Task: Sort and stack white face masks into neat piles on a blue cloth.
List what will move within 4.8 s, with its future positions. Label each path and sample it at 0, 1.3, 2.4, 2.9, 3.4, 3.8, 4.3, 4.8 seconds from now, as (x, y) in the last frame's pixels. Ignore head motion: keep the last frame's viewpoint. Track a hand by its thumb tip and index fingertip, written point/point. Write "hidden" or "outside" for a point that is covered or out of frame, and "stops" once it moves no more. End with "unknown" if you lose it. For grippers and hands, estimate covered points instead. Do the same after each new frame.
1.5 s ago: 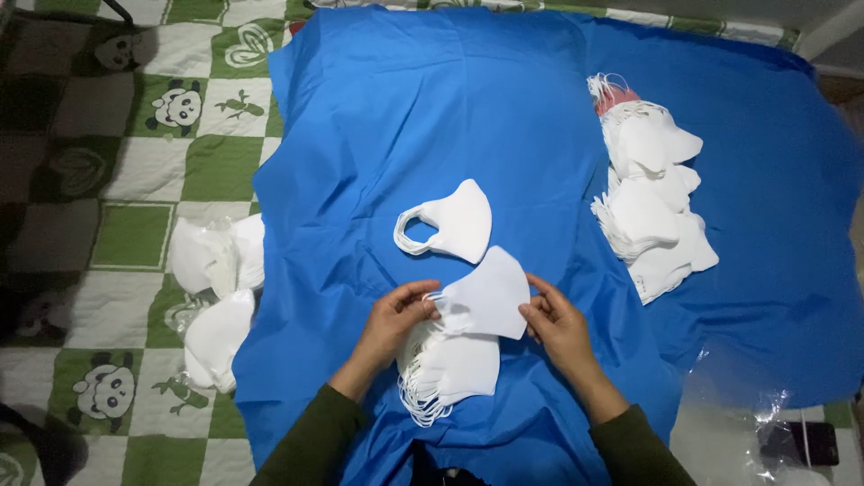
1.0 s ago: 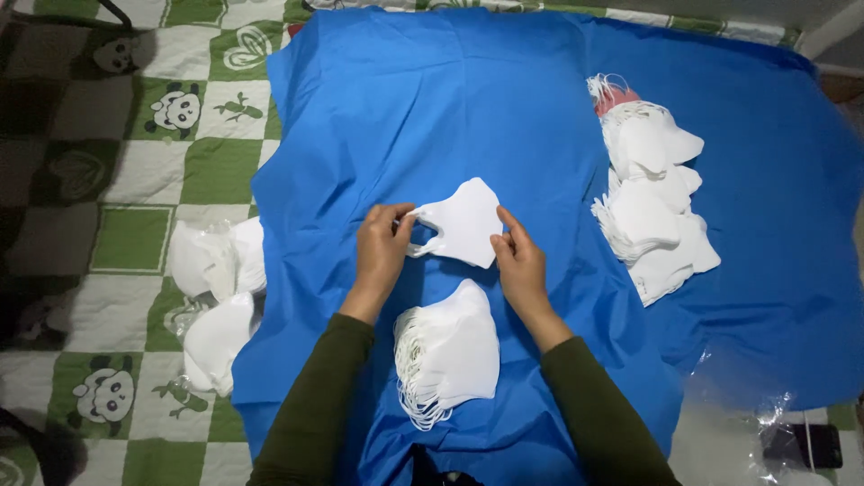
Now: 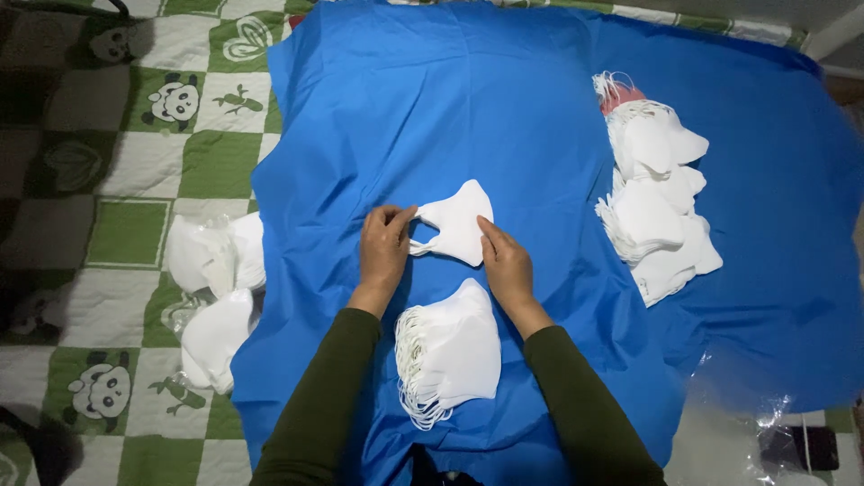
white face mask: (468, 356) (469, 356) (482, 278) (466, 222) stops
left hand: (402, 229)/(416, 214) (458, 351)/(452, 344) (427, 286)/(422, 263) (416, 218)/(412, 211) (411, 227)/(407, 203) (406, 228)/(416, 211) (415, 233)/(409, 206) (462, 348)/(458, 316)
right hand: (486, 239)/(480, 216) (493, 348)/(486, 334) (517, 283)/(520, 251) (504, 231)/(512, 199) (492, 231)/(489, 205) (491, 230)/(486, 209) (493, 234)/(491, 211) (504, 341)/(490, 322)

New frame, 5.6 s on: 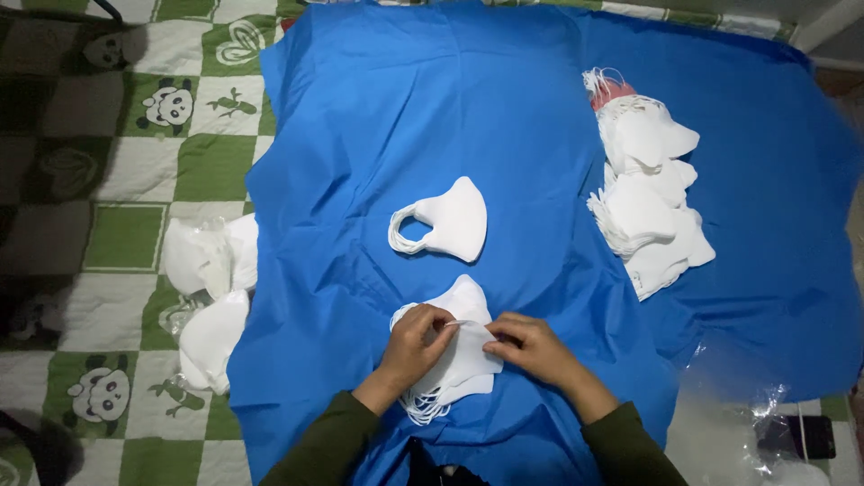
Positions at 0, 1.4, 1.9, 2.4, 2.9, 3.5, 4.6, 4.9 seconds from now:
white face mask: (463, 351) (489, 304) (474, 253) (459, 211) stops
white face mask: hidden (464, 354) (464, 354) (464, 354) (464, 354) (464, 354) (460, 354) (469, 331)
left hand: (457, 328)/(452, 323) (430, 311)/(437, 303) (418, 252)/(414, 243) (408, 215)/(406, 200) (403, 225)/(410, 205) (432, 288)/(428, 259) (449, 325)/(447, 324) (453, 332)/(446, 310)
right hand: (487, 349)/(482, 336) (526, 301)/(527, 278) (512, 257)/(512, 227) (491, 215)/(485, 192) (485, 216)/(480, 198) (503, 265)/(498, 239) (483, 349)/(476, 332) (496, 326)/(491, 321)

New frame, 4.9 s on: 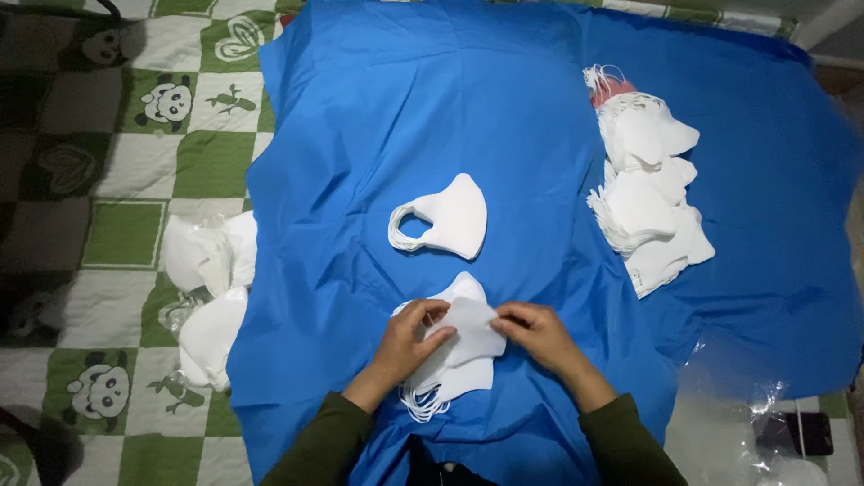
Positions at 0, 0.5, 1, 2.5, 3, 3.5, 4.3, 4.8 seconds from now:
white face mask: (470, 331) (480, 300) (467, 251) (457, 214) (465, 216) stops
white face mask: hidden (463, 355) (463, 355) (463, 355) (468, 351) (470, 357) (481, 296) (479, 291)
left hand: (453, 331)/(446, 309) (429, 309)/(430, 293) (417, 249)/(414, 240) (409, 223)/(397, 189) (452, 333)/(454, 315) (454, 327)/(455, 326) (441, 295)/(440, 277) (438, 290)/(436, 275)
right hand: (496, 326)/(492, 321) (518, 301)/(512, 287) (505, 259)/(504, 230) (490, 230)/(484, 199) (530, 288)/(518, 273) (520, 295)/(508, 286) (506, 294)/(504, 266) (507, 290)/(508, 263)

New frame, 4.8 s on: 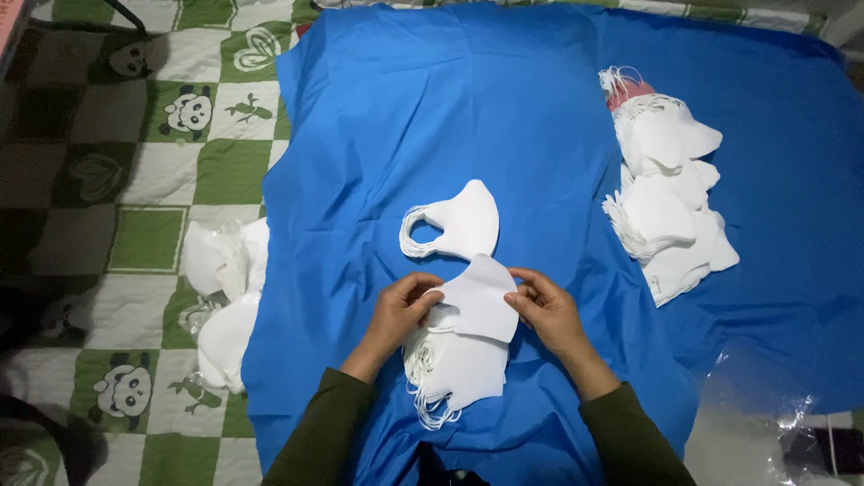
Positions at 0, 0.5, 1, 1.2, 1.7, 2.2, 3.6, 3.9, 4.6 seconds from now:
white face mask: (481, 298) (483, 245) (466, 219) (463, 219) (460, 220) (462, 216) (462, 216) (462, 216) hidden
white face mask: (473, 370) (473, 370) (473, 370) (473, 370) (473, 370) (473, 370) (484, 291) (489, 266) (468, 220)
left hand: (441, 296)/(439, 281) (428, 259)/(423, 235) (410, 226)/(409, 207) (409, 226)/(406, 204) (409, 232)/(407, 211) (444, 336)/(443, 315) (444, 303)/(443, 298) (431, 267)/(432, 268) (417, 210)/(412, 205)
right hand: (510, 297)/(512, 269) (521, 260)/(530, 223) (496, 228)/(496, 202) (492, 231)/(493, 204) (489, 233)/(484, 208) (523, 294)/(518, 266) (524, 287)/(517, 280) (523, 276)/(524, 249) (499, 229)/(504, 199)

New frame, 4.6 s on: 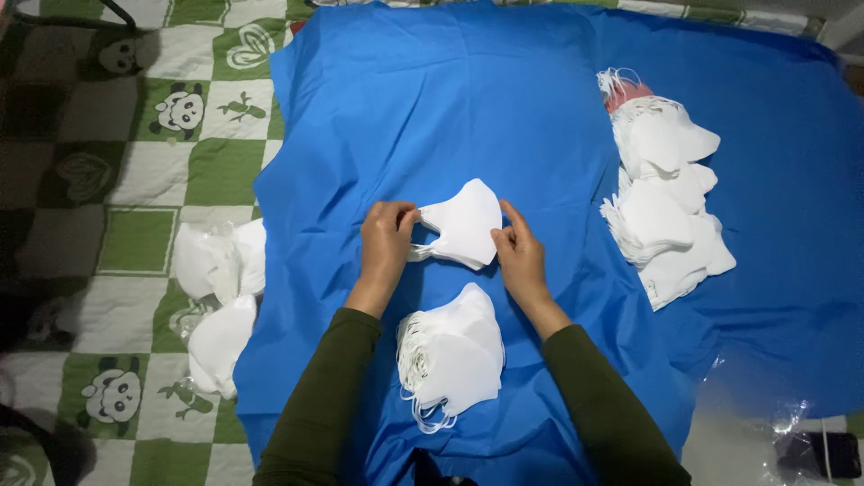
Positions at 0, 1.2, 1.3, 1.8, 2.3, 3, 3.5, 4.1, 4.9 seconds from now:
white face mask: (468, 366) (468, 366) (468, 366) (466, 363) (469, 367) (488, 305) (475, 224) (470, 222) (463, 224)
left hand: (417, 213)/(412, 208) (420, 250)/(395, 209) (427, 294)/(424, 271) (449, 341)/(447, 336) (448, 342)/(451, 340) (439, 320)/(438, 304) (420, 226)/(419, 207) (419, 217)/(414, 197) (410, 227)/(415, 207)
right hand: (499, 232)/(505, 202) (511, 265)/(505, 239) (521, 293)/(511, 272) (527, 310)/(518, 293) (515, 319)/(505, 304) (522, 311)/(519, 289) (513, 236)/(519, 204) (500, 234)/(506, 204) (490, 235)/(489, 212)

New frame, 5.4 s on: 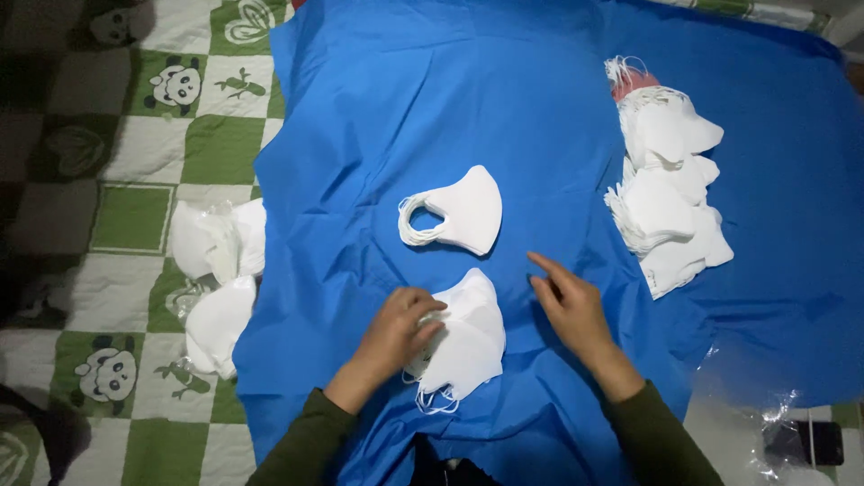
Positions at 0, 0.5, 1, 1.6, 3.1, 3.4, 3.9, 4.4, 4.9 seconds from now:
white face mask: (468, 351) (467, 350) (464, 351) (483, 300) (469, 211) stops
white face mask: hidden hidden hidden (468, 354) (468, 354) (468, 354) (468, 354) (463, 347) (476, 323)
left hand: (439, 328)/(444, 309) (445, 324)/(443, 324) (441, 330)/(443, 321) (434, 315)/(436, 302) (417, 216)/(418, 192) (415, 217)/(420, 197) (434, 306)/(436, 292) (438, 327)/(439, 323) (447, 334)/(447, 316)
right hand: (534, 278)/(529, 254) (535, 292)/(526, 274) (485, 349)/(479, 325) (518, 305)/(515, 280) (500, 221)/(502, 194) (497, 223)/(495, 200) (520, 305)/(512, 286) (500, 329)/(492, 313) (503, 325)/(499, 323)

